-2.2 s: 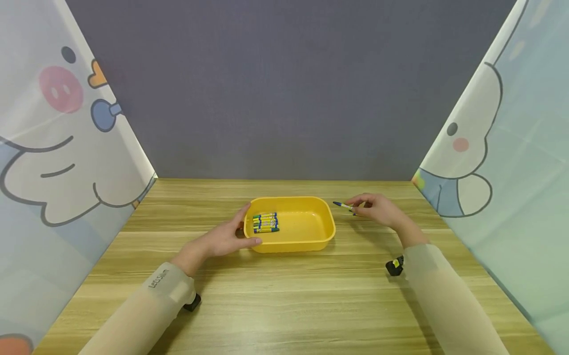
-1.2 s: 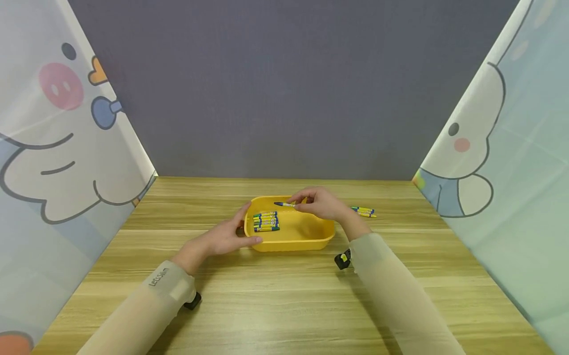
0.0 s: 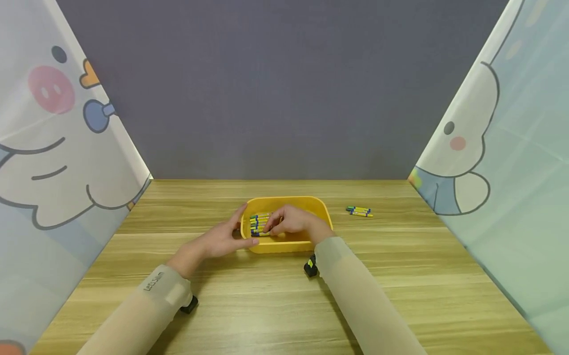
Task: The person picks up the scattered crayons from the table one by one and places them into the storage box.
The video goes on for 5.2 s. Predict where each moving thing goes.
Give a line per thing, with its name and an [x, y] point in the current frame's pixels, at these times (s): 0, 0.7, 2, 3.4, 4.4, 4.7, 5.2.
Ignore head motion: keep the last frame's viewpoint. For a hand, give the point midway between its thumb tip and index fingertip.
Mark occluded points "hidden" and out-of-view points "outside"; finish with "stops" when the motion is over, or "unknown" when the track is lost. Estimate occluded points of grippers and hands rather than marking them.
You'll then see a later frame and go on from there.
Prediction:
yellow crayon with yellow wrapper: [362, 214] [362, 214] [362, 214] [361, 214] [349, 212] [332, 202] [296, 205]
right hand: [265, 236] [266, 235] [274, 220] [368, 217] [354, 215] [337, 207] [300, 208]

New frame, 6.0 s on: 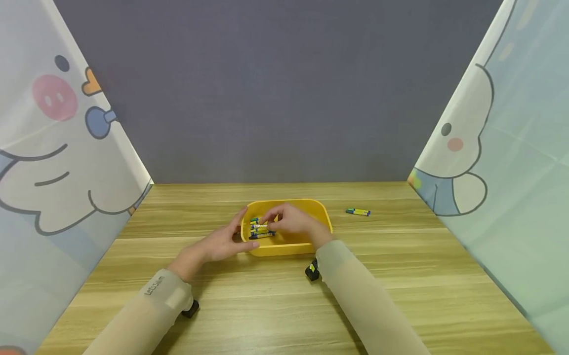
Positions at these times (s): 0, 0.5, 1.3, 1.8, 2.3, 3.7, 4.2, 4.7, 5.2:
yellow crayon with yellow wrapper: [260, 227] [261, 237] stops
blue crayon with yellow wrapper: [357, 213] [357, 213] [357, 213] [357, 213] hidden [356, 220] [327, 203] [292, 207] [287, 213]
right hand: [262, 229] [263, 242] [260, 236] [289, 202] [353, 206] [362, 222] [332, 207] [295, 210] [289, 215]

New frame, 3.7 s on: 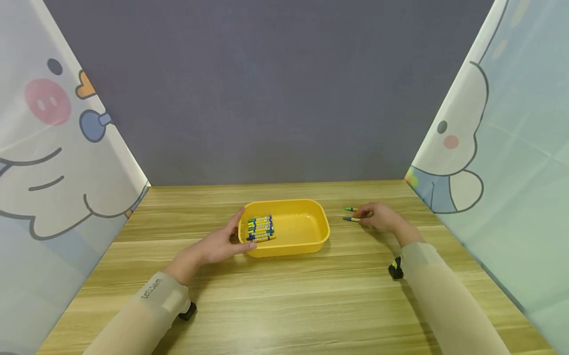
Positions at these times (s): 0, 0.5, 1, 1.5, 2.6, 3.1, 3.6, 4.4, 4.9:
blue crayon with yellow wrapper: [354, 219] [324, 203] [289, 208] [284, 213] [285, 221] stops
right hand: [360, 221] [329, 206] [292, 210] [286, 215] [287, 224] [286, 222] [299, 196] [362, 208] [361, 212]

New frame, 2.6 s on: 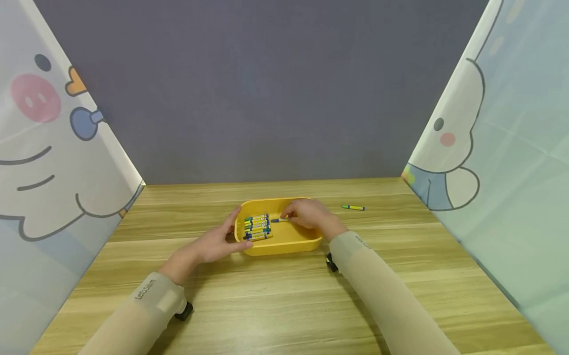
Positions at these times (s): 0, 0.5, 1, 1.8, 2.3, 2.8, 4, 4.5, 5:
green crayon with yellow wrapper: [354, 207] [354, 207] [354, 207] [353, 207] [351, 208] [325, 201] [275, 216] [281, 222] [282, 223]
right hand: [283, 222] [283, 221] [295, 195] [358, 206] [358, 210] [331, 204] [280, 218] [283, 223] [284, 226]

